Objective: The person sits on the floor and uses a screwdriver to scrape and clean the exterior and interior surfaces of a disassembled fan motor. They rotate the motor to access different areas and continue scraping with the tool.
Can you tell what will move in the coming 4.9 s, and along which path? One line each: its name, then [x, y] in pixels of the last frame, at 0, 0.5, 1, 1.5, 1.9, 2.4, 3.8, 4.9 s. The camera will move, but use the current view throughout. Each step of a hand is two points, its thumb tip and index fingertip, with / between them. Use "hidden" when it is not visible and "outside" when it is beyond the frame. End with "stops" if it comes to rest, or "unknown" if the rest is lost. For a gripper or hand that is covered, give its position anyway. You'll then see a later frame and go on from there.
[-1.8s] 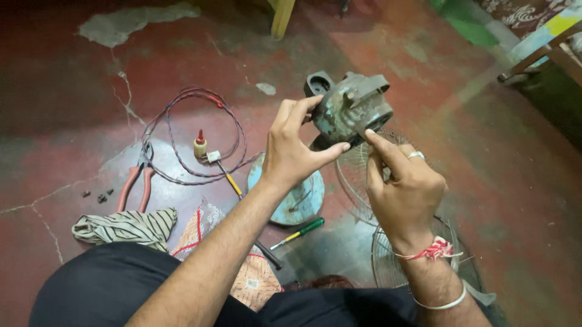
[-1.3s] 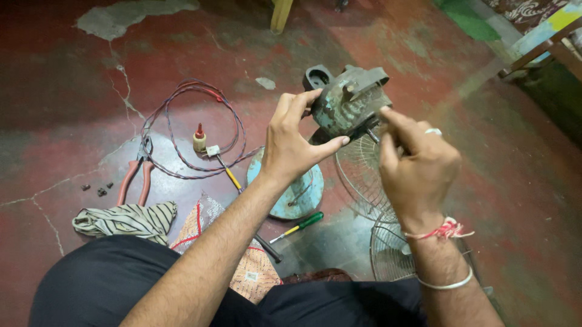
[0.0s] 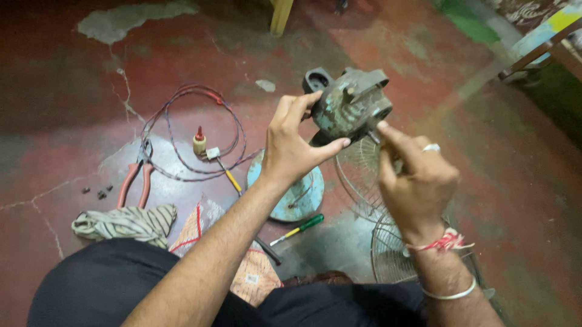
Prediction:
flat metal scraping tool: [376, 123] [369, 123] [364, 128] [367, 134] [363, 117] [357, 133] [363, 125] [379, 136]
left hand: [345, 141]/[319, 92] [345, 140]/[319, 92] [347, 144]/[318, 91] [348, 124]/[347, 114] [345, 114]/[335, 105] [345, 122]/[332, 117] [350, 113]/[335, 108] [337, 137]/[341, 76]
right hand: [379, 141]/[377, 127] [380, 139]/[375, 126] [375, 142]/[372, 129] [371, 138]/[373, 121] [375, 126]/[384, 126] [362, 138]/[371, 146] [371, 129]/[376, 135] [391, 148]/[391, 146]

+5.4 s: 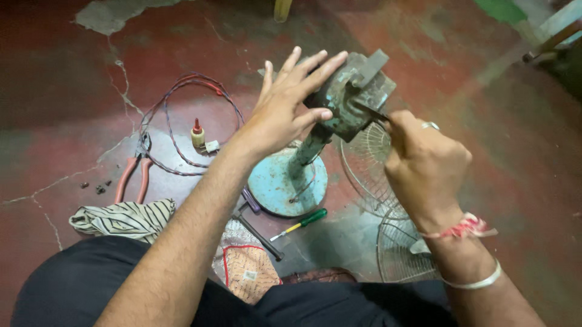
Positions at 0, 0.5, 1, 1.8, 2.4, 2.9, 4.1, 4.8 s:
flat metal scraping tool: [371, 112] [373, 112] [384, 123] [381, 125] [379, 134] [391, 123] [380, 99] [370, 84]
left hand: [331, 121]/[341, 57] [330, 123]/[345, 61] [331, 119]/[344, 57] [329, 120]/[346, 59] [330, 116]/[345, 55] [328, 117]/[341, 60] [357, 129]/[329, 57] [351, 134]/[332, 66]
right hand: [388, 125]/[390, 124] [385, 129]/[387, 127] [378, 136]/[379, 137] [389, 136]/[387, 133] [382, 137]/[382, 137] [400, 138]/[392, 138] [397, 123]/[385, 101] [396, 112]/[383, 93]

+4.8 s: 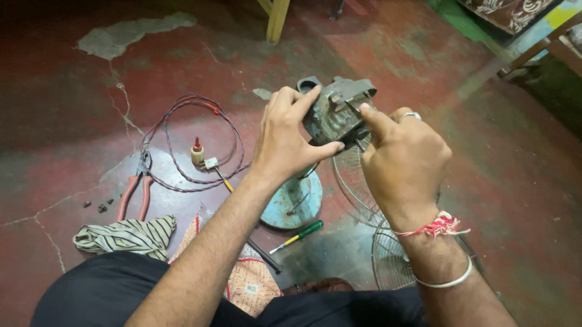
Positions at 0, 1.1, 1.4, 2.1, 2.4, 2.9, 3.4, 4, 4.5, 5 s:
flat metal scraping tool: [356, 107] [363, 117] [362, 112] [366, 111] [364, 111] [356, 100] [360, 105] [368, 109] [363, 98] [369, 101]
left hand: [340, 151]/[320, 91] [335, 152]/[321, 91] [334, 151]/[319, 90] [332, 146]/[322, 85] [345, 147]/[321, 83] [341, 142]/[322, 81] stops
right hand: [380, 131]/[367, 115] [377, 131]/[366, 116] [382, 131]/[370, 117] [393, 138]/[380, 122] [386, 138]/[374, 121] [374, 119]/[364, 107] [374, 118]/[363, 107] [387, 126]/[371, 111] [388, 116]/[373, 98] [396, 127]/[377, 110]

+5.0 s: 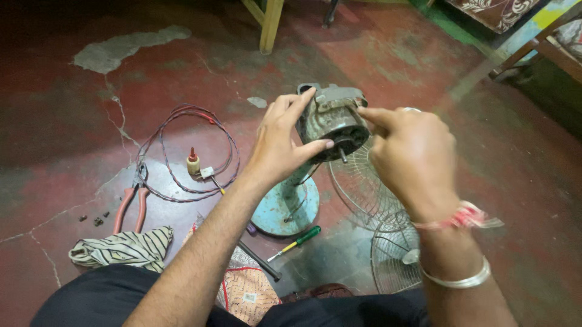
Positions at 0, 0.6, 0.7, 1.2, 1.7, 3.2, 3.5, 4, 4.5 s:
flat metal scraping tool: [355, 108] [361, 114] [353, 107] [360, 116] [360, 113] [358, 112] [357, 110] [351, 111] [399, 165]
left hand: [329, 149]/[312, 91] [328, 148]/[311, 91] [329, 148]/[314, 92] [328, 147]/[310, 90] [329, 147]/[312, 89] [329, 148]/[310, 90] [328, 149]/[310, 90] [327, 147]/[309, 92] [305, 121]/[305, 90]
right hand: [382, 132]/[363, 116] [376, 136]/[360, 115] [378, 132]/[364, 114] [373, 134]/[363, 117] [370, 135]/[362, 117] [374, 132]/[362, 116] [373, 128]/[361, 113] [370, 131]/[359, 115] [393, 168]/[389, 146]

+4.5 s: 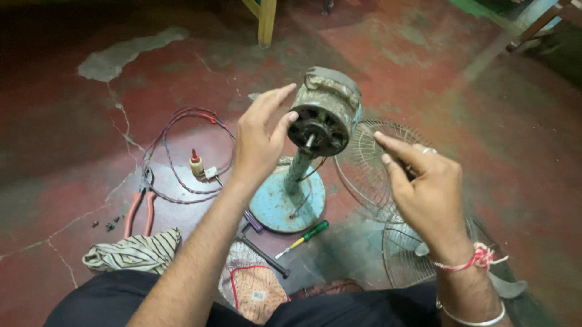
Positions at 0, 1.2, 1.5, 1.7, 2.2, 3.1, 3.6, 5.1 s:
flat metal scraping tool: [391, 154] [348, 133] [349, 132] [346, 124] [346, 124] [340, 125] [333, 127] [322, 119]
left hand: [293, 116]/[290, 84] [332, 155]/[299, 88] [332, 155]/[301, 88] [333, 157]/[302, 90] [330, 158]/[303, 92] [325, 160]/[302, 89] [324, 160]/[303, 91] [326, 158]/[297, 86]
right hand: [385, 157]/[380, 135] [364, 168]/[354, 136] [365, 163]/[353, 132] [365, 162]/[352, 129] [364, 160]/[350, 130] [361, 167]/[347, 137] [352, 165]/[341, 137] [344, 148]/[328, 122]

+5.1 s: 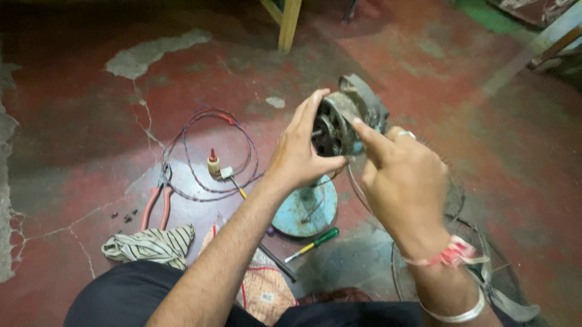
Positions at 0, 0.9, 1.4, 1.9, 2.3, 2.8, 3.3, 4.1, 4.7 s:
flat metal scraping tool: [349, 117] [355, 124] [357, 117] [354, 119] [361, 122] [375, 115] [384, 116] [384, 123] [388, 114]
left hand: [348, 157]/[324, 83] [342, 157]/[325, 87] [342, 156]/[325, 88] [346, 155]/[324, 85] [344, 157]/[328, 84] [347, 154]/[345, 86] stops
right hand: [370, 147]/[356, 121] [376, 142]/[360, 122] [376, 143]/[361, 121] [377, 153]/[365, 127] [375, 157]/[362, 131] [397, 153]/[385, 127] [396, 140]/[386, 118] [401, 148]/[391, 129] [400, 140]/[391, 119]

